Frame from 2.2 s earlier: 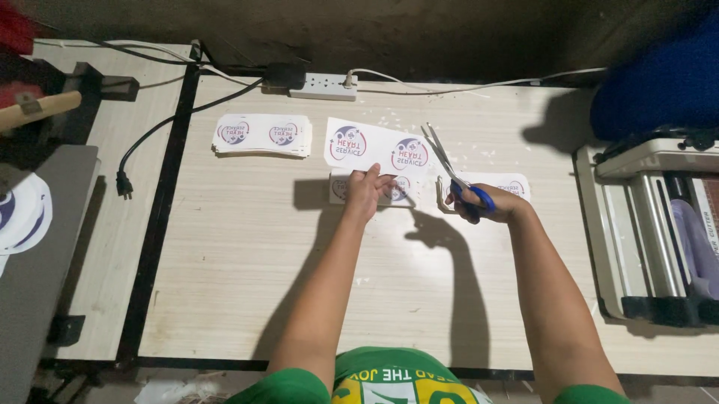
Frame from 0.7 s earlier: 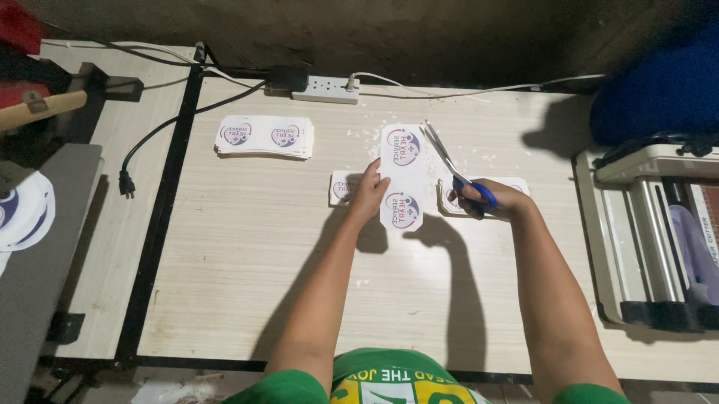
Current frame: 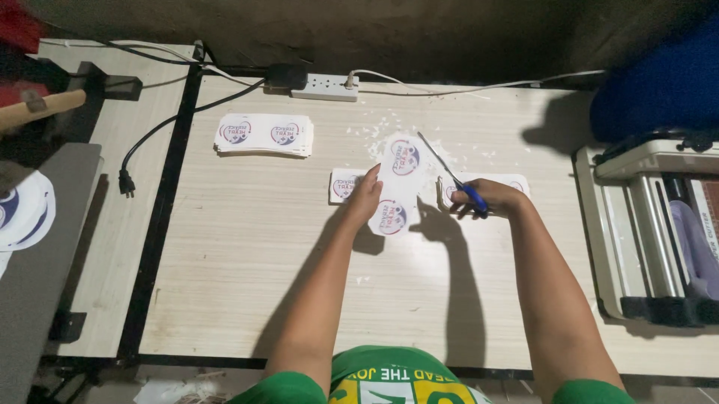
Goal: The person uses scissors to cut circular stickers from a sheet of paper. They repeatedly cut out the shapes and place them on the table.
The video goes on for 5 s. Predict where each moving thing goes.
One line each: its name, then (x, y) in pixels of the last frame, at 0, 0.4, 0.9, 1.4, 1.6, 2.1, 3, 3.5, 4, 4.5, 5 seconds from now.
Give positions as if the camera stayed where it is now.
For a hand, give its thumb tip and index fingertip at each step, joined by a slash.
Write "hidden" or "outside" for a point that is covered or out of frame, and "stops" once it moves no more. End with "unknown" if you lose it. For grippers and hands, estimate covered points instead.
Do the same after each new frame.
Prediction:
blue-handled scissors: (458, 183) (468, 171) (557, 183) (538, 178) (540, 172) (383, 177) (413, 156) (446, 140) (447, 188) (447, 182) (461, 176)
paper strip with two round logos: (395, 185) (421, 219) (492, 193) (495, 190) stops
paper strip with two round logos: (353, 185) (353, 185) (353, 185) (353, 185) (353, 185) (353, 185) (377, 175) (374, 167) (372, 154) (376, 149) (382, 170)
left hand: (381, 181)/(379, 164) (413, 208)/(421, 194) (455, 188)/(459, 185) (459, 190)/(459, 179) (451, 188)/(449, 176) (344, 189)/(333, 184) (342, 177)/(343, 175) (368, 175)/(368, 171) (361, 162)/(368, 168) (365, 160)/(370, 164) (374, 163)/(371, 151)
right hand: (450, 194)/(455, 203) (454, 190)/(461, 187) (531, 193)/(538, 195) (535, 194)/(542, 187) (532, 188)/(541, 177) (384, 193)/(394, 186) (412, 164)/(410, 156) (422, 157)/(427, 152) (454, 211)/(436, 210) (452, 204)/(437, 209) (469, 199)/(451, 198)

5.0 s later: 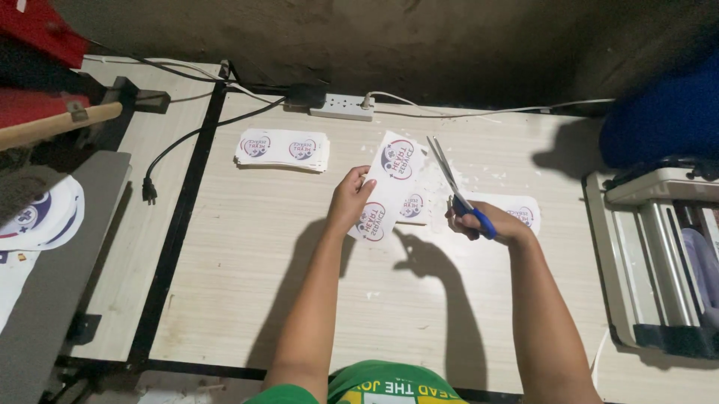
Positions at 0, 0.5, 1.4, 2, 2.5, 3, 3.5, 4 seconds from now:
blue-handled scissors: (460, 196) (450, 189) (458, 171) (461, 161) (450, 193) (449, 194) (455, 192) (457, 184)
paper strip with two round logos: (384, 189) (389, 183) (398, 202) (391, 160) (370, 160) (374, 160) (392, 181) (398, 189)
left hand: (375, 181)/(373, 170) (378, 177)/(375, 165) (389, 191)/(388, 179) (384, 185)/(391, 182) (370, 175)/(379, 174) (373, 175)/(382, 177) (384, 186)/(383, 176) (388, 190)/(389, 181)
right hand: (467, 219)/(451, 218) (452, 209)/(441, 209) (441, 189)/(442, 192) (434, 173)/(435, 174) (458, 214)/(441, 216) (455, 214)/(443, 219) (457, 212)/(446, 215) (459, 205)/(448, 205)

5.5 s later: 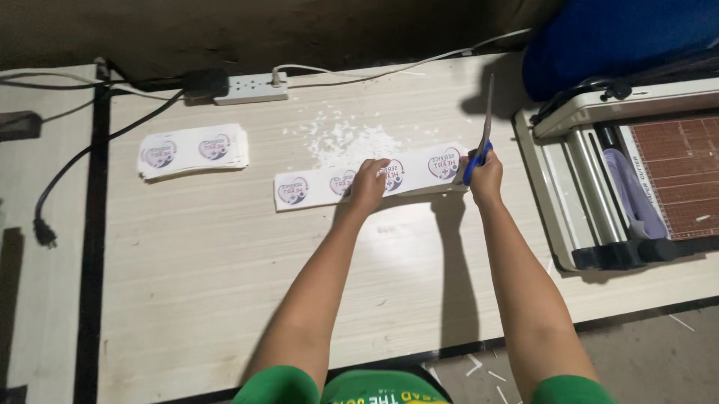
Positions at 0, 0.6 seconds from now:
left hand: (384, 172)/(387, 162) (402, 176)/(399, 169)
right hand: (461, 157)/(469, 156) (476, 167)/(480, 161)

